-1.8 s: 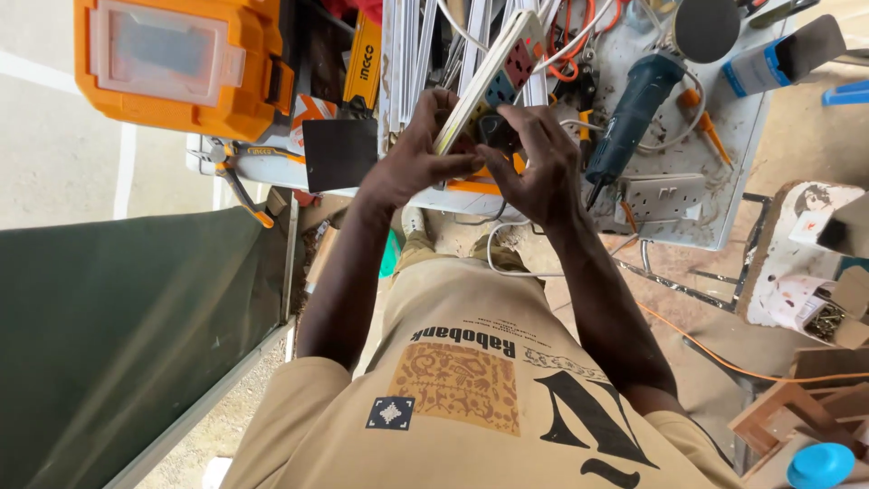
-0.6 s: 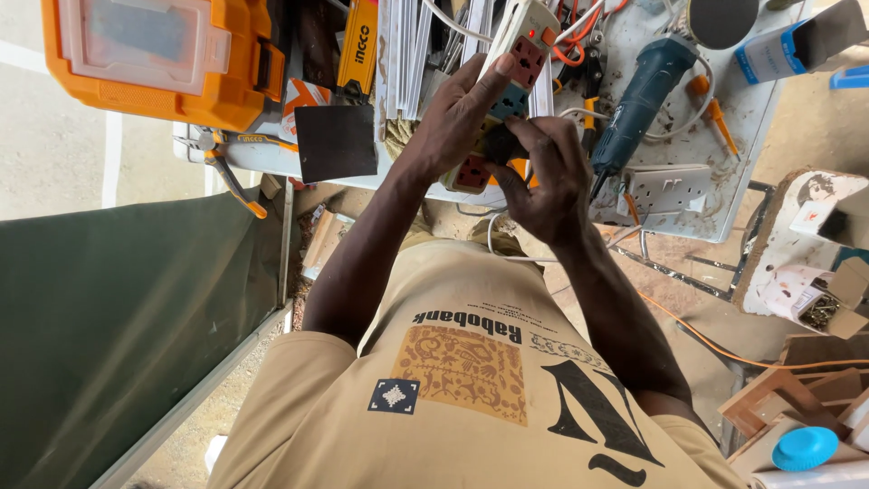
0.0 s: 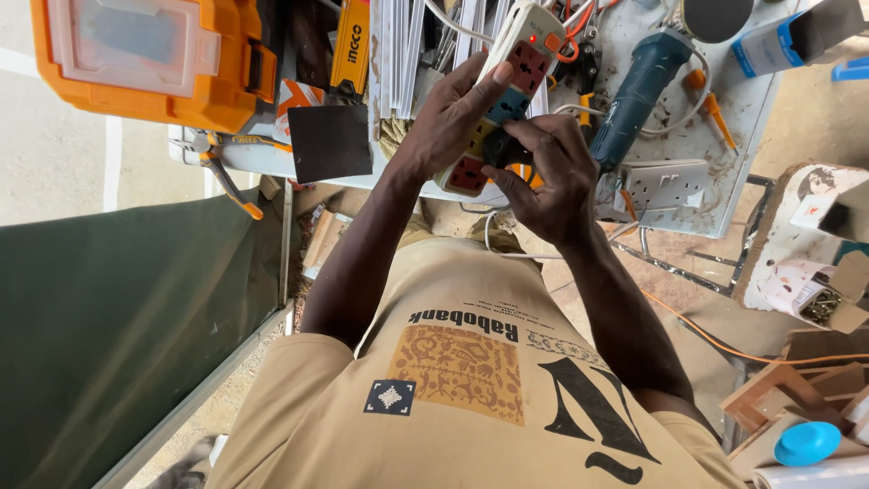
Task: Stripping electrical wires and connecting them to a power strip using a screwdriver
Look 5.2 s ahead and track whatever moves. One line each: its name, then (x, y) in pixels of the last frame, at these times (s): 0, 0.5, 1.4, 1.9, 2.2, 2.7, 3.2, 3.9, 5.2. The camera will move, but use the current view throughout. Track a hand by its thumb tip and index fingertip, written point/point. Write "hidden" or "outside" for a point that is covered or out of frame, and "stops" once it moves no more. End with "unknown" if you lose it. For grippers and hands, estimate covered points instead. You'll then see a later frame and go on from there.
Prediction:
white power strip with coloured sockets: (502, 101) (509, 106) (520, 119) (526, 118) (542, 125) (537, 122) (549, 138) (552, 142) (533, 151)
black electrical plug: (502, 147) (509, 150) (519, 164) (523, 163) (534, 169) (524, 182) (530, 201) (532, 207) (552, 196)
left hand: (502, 76)/(495, 65) (513, 79)/(512, 104) (528, 85)/(514, 106) (530, 90)/(533, 104) (546, 104)/(538, 116) (559, 112)/(538, 141) (569, 139)/(542, 158) (572, 146)/(541, 168) (546, 129)/(551, 133)
right hand: (486, 166)/(509, 127) (493, 167)/(516, 129) (505, 175)/(533, 140) (508, 180)/(536, 147) (518, 191)/(543, 152) (502, 190)/(546, 181) (513, 201)/(549, 196) (503, 217)/(566, 212) (522, 210)/(558, 191)

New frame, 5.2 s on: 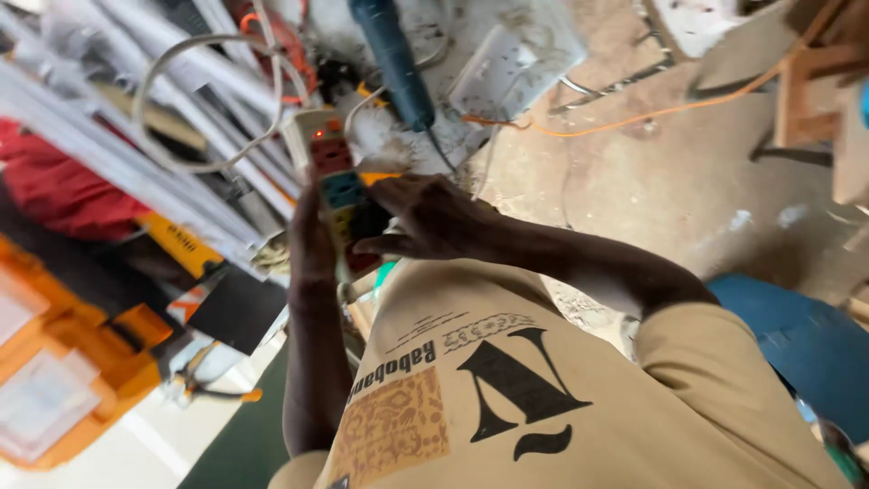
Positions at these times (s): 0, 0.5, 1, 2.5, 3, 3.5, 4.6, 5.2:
white power strip with coloured sockets: (337, 193) (343, 200) (331, 198) (315, 228) (312, 233) (327, 220) (350, 211) (369, 213)
black electrical plug: (371, 217) (380, 221) (375, 222) (337, 198) (349, 200) (344, 223) (368, 229) (383, 222)
left hand: (319, 177)/(340, 164) (329, 176)/(358, 177) (315, 179)/(342, 187) (331, 256)/(300, 215) (327, 263)/(300, 212) (355, 257)/(303, 216) (365, 252)/(317, 218) (369, 247)/(345, 223)
right hand: (359, 253)/(374, 207) (363, 219)/(393, 217) (357, 235)/(383, 206) (325, 237)/(333, 179) (336, 247)/(344, 169) (338, 212)/(323, 173) (375, 236)/(357, 187) (389, 244)/(367, 200)

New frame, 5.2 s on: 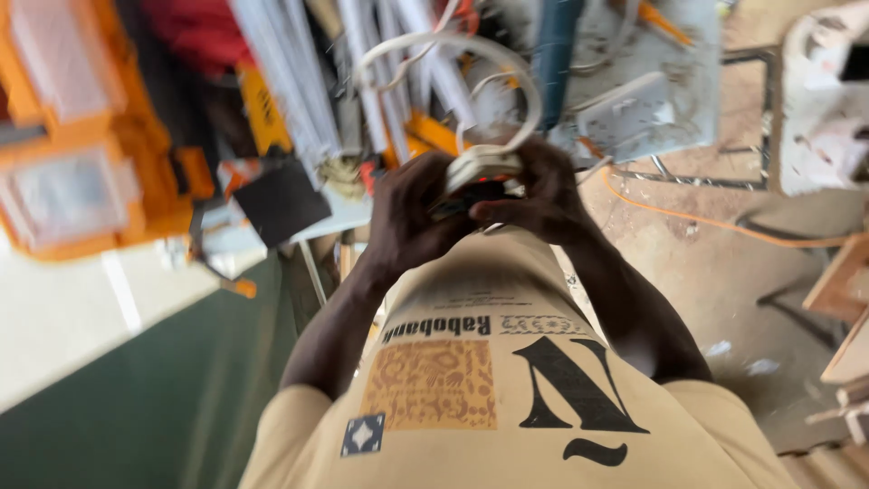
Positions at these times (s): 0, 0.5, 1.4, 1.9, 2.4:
white power strip with coloured sockets: (481, 177) (388, 111) (389, 88) stops
black electrical plug: (486, 192) (398, 71) (412, 54) stops
blue angle grinder with sanding disc: (558, 30) (558, 30) (554, 13) (550, 50) (554, 49)
left hand: (479, 209)/(468, 175) (410, 84)/(389, 83) (556, 129)/(544, 89) (545, 151)/(544, 133) (548, 157)/(546, 144)
right hand: (483, 214)/(486, 164) (576, 51)/(597, 39) outside (606, 27)/(525, 45) (610, 27)/(528, 48)

